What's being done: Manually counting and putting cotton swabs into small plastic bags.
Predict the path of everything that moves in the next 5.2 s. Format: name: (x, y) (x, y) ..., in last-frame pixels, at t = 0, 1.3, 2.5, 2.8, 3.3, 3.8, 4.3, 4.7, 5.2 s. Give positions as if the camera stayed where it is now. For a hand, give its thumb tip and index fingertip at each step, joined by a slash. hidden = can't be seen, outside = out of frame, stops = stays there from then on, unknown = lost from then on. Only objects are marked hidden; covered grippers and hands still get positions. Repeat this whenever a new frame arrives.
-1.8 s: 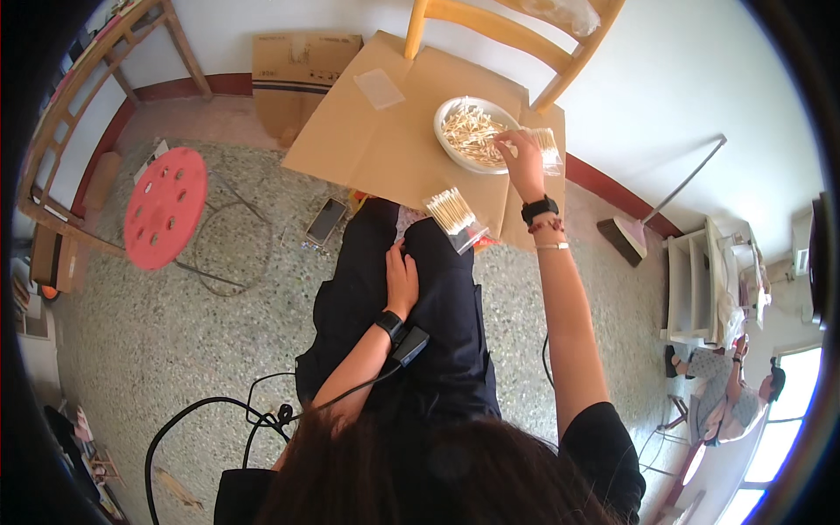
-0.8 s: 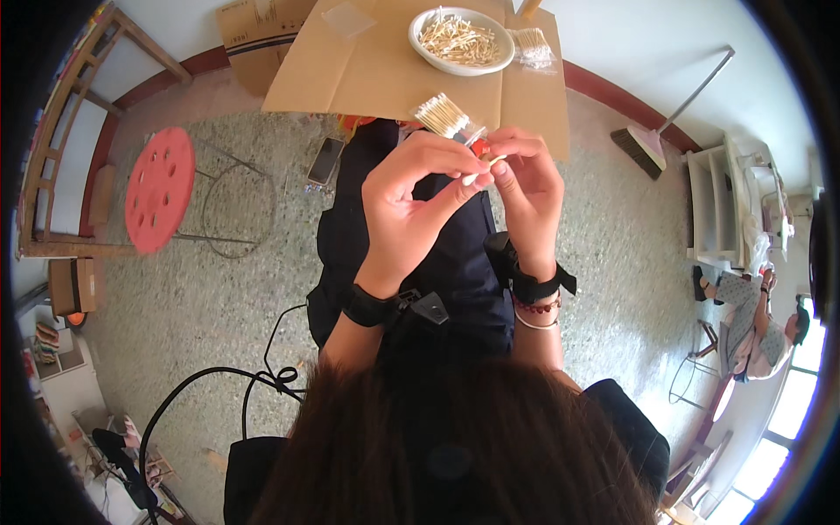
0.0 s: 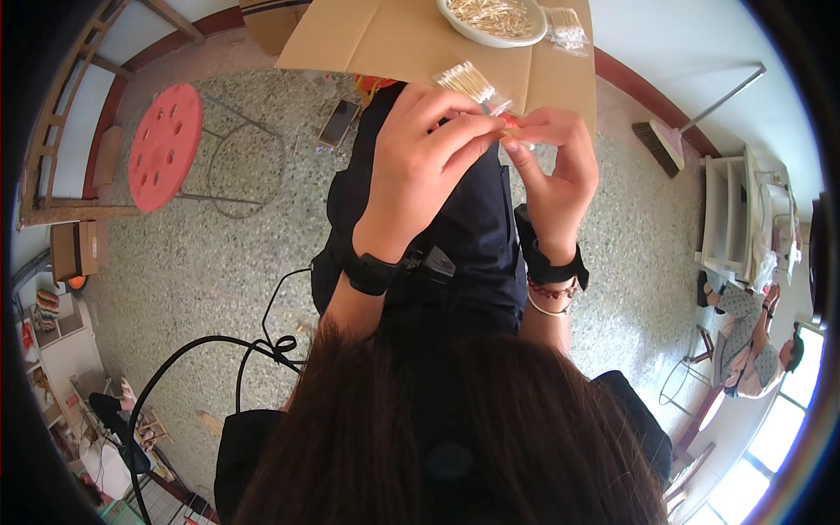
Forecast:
wooden cotton swab: (507, 129) (510, 139) (496, 145) (497, 144) (495, 141) hidden hidden hidden hidden
left hand: (487, 136)/(495, 123) (487, 123)/(485, 108) (488, 126)/(486, 112) (489, 125)/(485, 117) (487, 125)/(485, 119) (486, 122)/(486, 116) (467, 125)/(472, 109) stops
right hand: (500, 144)/(518, 131) (512, 155)/(514, 161) (493, 126)/(488, 141) (495, 123)/(488, 139) (492, 113)/(484, 129) (492, 113)/(485, 125) (508, 85)/(511, 98) (501, 25)/(499, 24) (495, 27)/(497, 23)

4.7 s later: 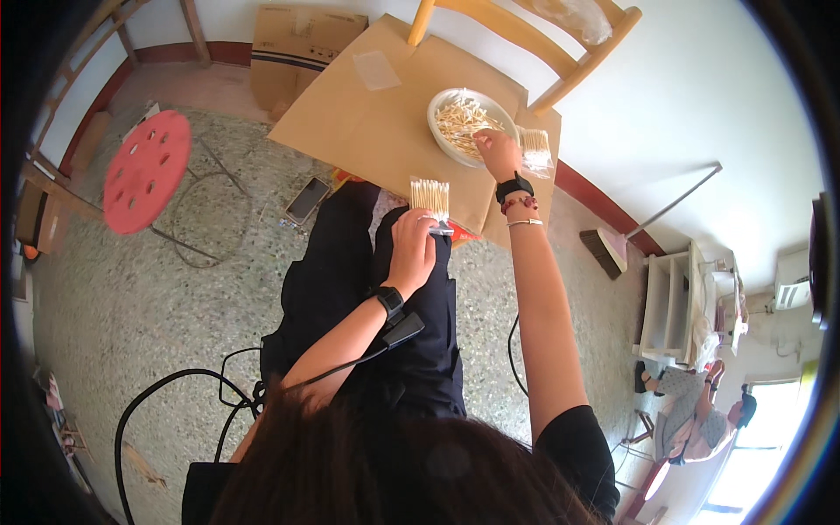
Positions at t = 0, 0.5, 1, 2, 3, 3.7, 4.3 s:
wooden cotton swab: hidden hidden (483, 185) (462, 246) (464, 256) (468, 257) (451, 260)
left hand: (425, 237)/(435, 225) (422, 236)/(429, 224) (422, 239)/(420, 225) (459, 252)/(461, 243) (456, 265)/(461, 254) (452, 264)/(454, 253) (439, 257)/(440, 251)
right hand: (475, 141)/(474, 138) (470, 142)/(473, 138) (479, 187)/(487, 184) (456, 254)/(465, 244) (470, 260)/(476, 251) (476, 263)/(481, 255) (462, 267)/(468, 261)

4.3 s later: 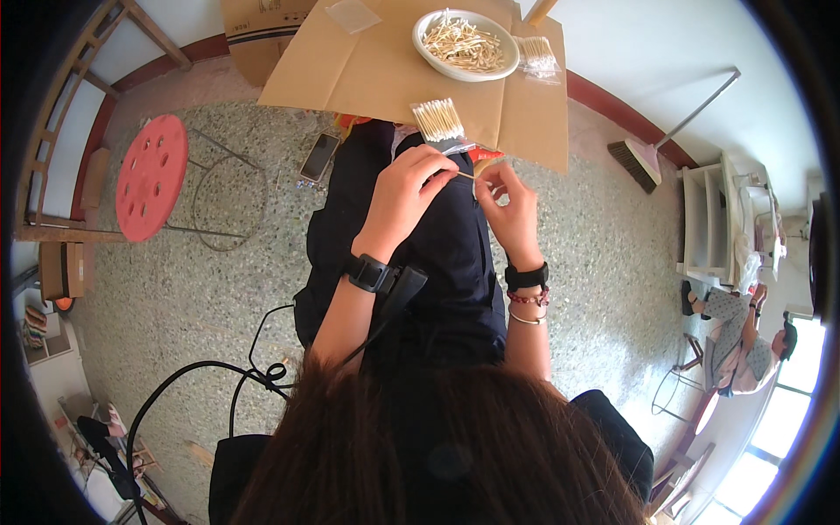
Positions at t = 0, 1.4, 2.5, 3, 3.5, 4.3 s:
wooden cotton swab: (467, 176) (472, 172) (465, 162) (463, 156) hidden hidden
left hand: (452, 174)/(452, 167) (460, 158)/(454, 153) (449, 156)/(444, 137) stops
right hand: (481, 182)/(486, 175) (471, 172)/(472, 176) (468, 160)/(469, 166) (463, 157)/(465, 159) stops

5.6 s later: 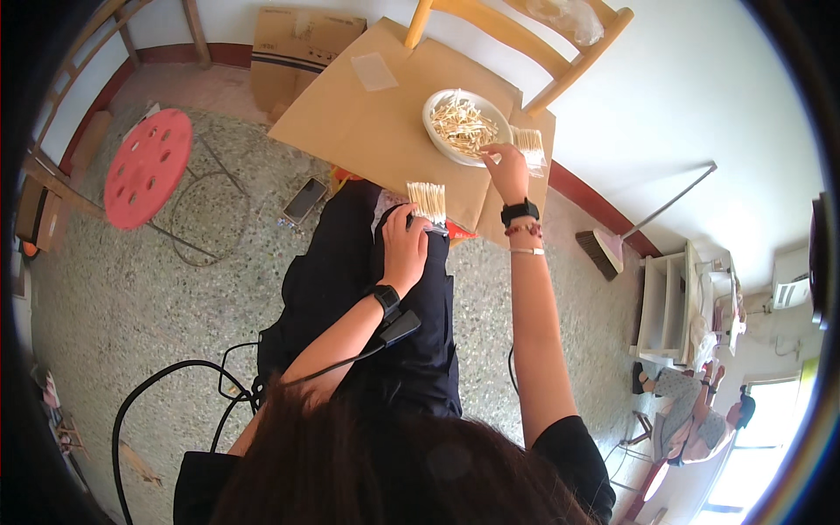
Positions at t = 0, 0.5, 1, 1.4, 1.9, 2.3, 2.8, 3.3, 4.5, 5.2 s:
wooden cotton swab: hidden hidden (482, 178) (471, 230) (456, 244) (457, 252) (462, 263) (455, 259) (440, 247) (446, 245)
left hand: (422, 233)/(427, 224) (418, 233)/(422, 225) (419, 233)/(423, 228) (446, 242)/(442, 216) (460, 250)/(463, 239) (454, 259)/(459, 245) (452, 260)/(462, 248) (458, 264)/(462, 253) (424, 234)/(425, 230) (429, 242)/(434, 230)
right hand: (484, 155)/(484, 146) (462, 146)/(466, 144) (476, 182)/(480, 180) (462, 225)/(467, 220) (467, 243)/(474, 237) (470, 256)/(480, 248) (443, 271)/(465, 255) (463, 259)/(467, 248) (451, 263)/(456, 265) (453, 254)/(455, 257)

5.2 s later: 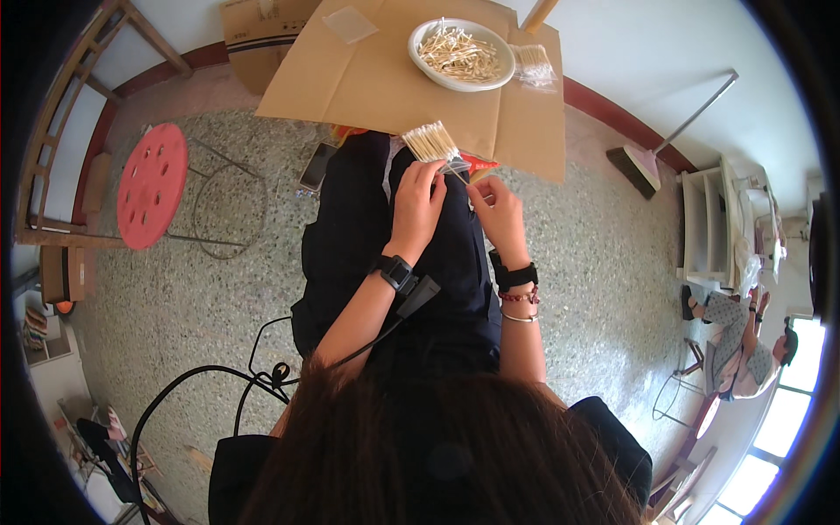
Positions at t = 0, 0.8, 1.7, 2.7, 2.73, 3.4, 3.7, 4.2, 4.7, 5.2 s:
small clear bag of cotton swabs: (434, 146) (436, 153) (416, 127) (391, 44) stops
wooden cotton swab: hidden hidden hidden hidden hidden (453, 53) (478, 19) (491, 8) (456, 22) (417, 28)
left hand: (442, 179)/(444, 165) (456, 191)/(461, 172) (429, 157)/(432, 142) (398, 17)/(397, 13) (399, 13)/(398, 9) (363, 18)/(364, 16) (394, 13)/(395, 12) (489, 82)/(479, 93) (467, 85)/(463, 93) (415, 30)/(417, 32)
right hand: (471, 187)/(475, 190) (460, 173)/(462, 175) (437, 154)/(441, 139) (471, 39)/(477, 33) (469, 43)/(474, 36) (454, 60)/(453, 50) (494, 23)/(499, 19) (507, 20)/(512, 15) (463, 25)/(462, 20) (454, 32)/(455, 30)

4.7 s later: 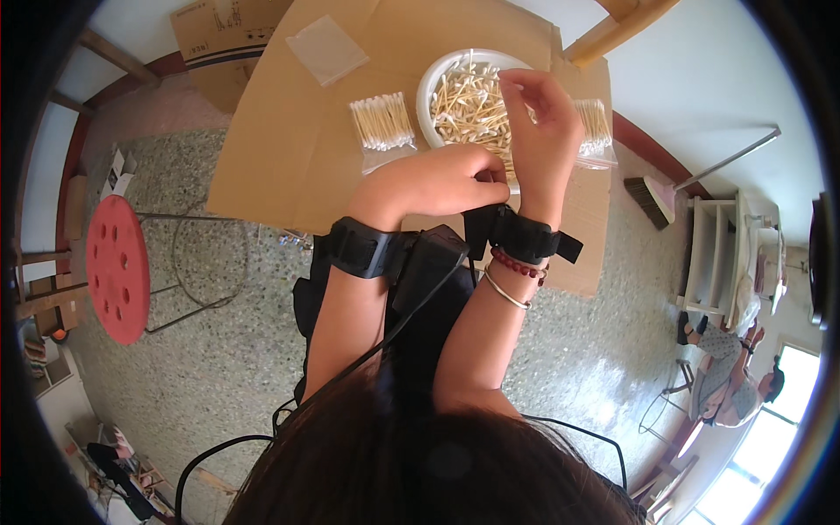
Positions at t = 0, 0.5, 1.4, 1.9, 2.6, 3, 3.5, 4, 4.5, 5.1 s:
small clear bag of cotton swabs: (383, 129) (383, 129) (383, 129) (383, 129) (383, 129) (387, 125) (406, 108) (423, 108) (421, 113) (407, 112)
white bowl of cotton swabs: (484, 115) (484, 115) (484, 115) (486, 77) (481, 68) stops
wooden cotton swab: (499, 77) (432, 74) (425, 67) (415, 52) hidden hidden (432, 117) hidden hidden hidden
left hand: (506, 196)/(495, 193) (428, 81)/(431, 80) (425, 78)/(419, 72) (407, 70)/(400, 66) (430, 138)/(418, 121) (393, 167)/(387, 150) (404, 110)/(397, 105) (435, 101)/(432, 94) (437, 89)/(438, 85) (429, 86)/(432, 84)
right hand: (511, 84)/(510, 76) (496, 98)/(497, 92) (497, 143)/(510, 129) (489, 145)/(490, 139) (486, 99)/(483, 102) (484, 98)/(483, 102) (454, 116)/(462, 119) (459, 100)/(464, 95) (455, 85)/(465, 79) (439, 96)/(448, 93)

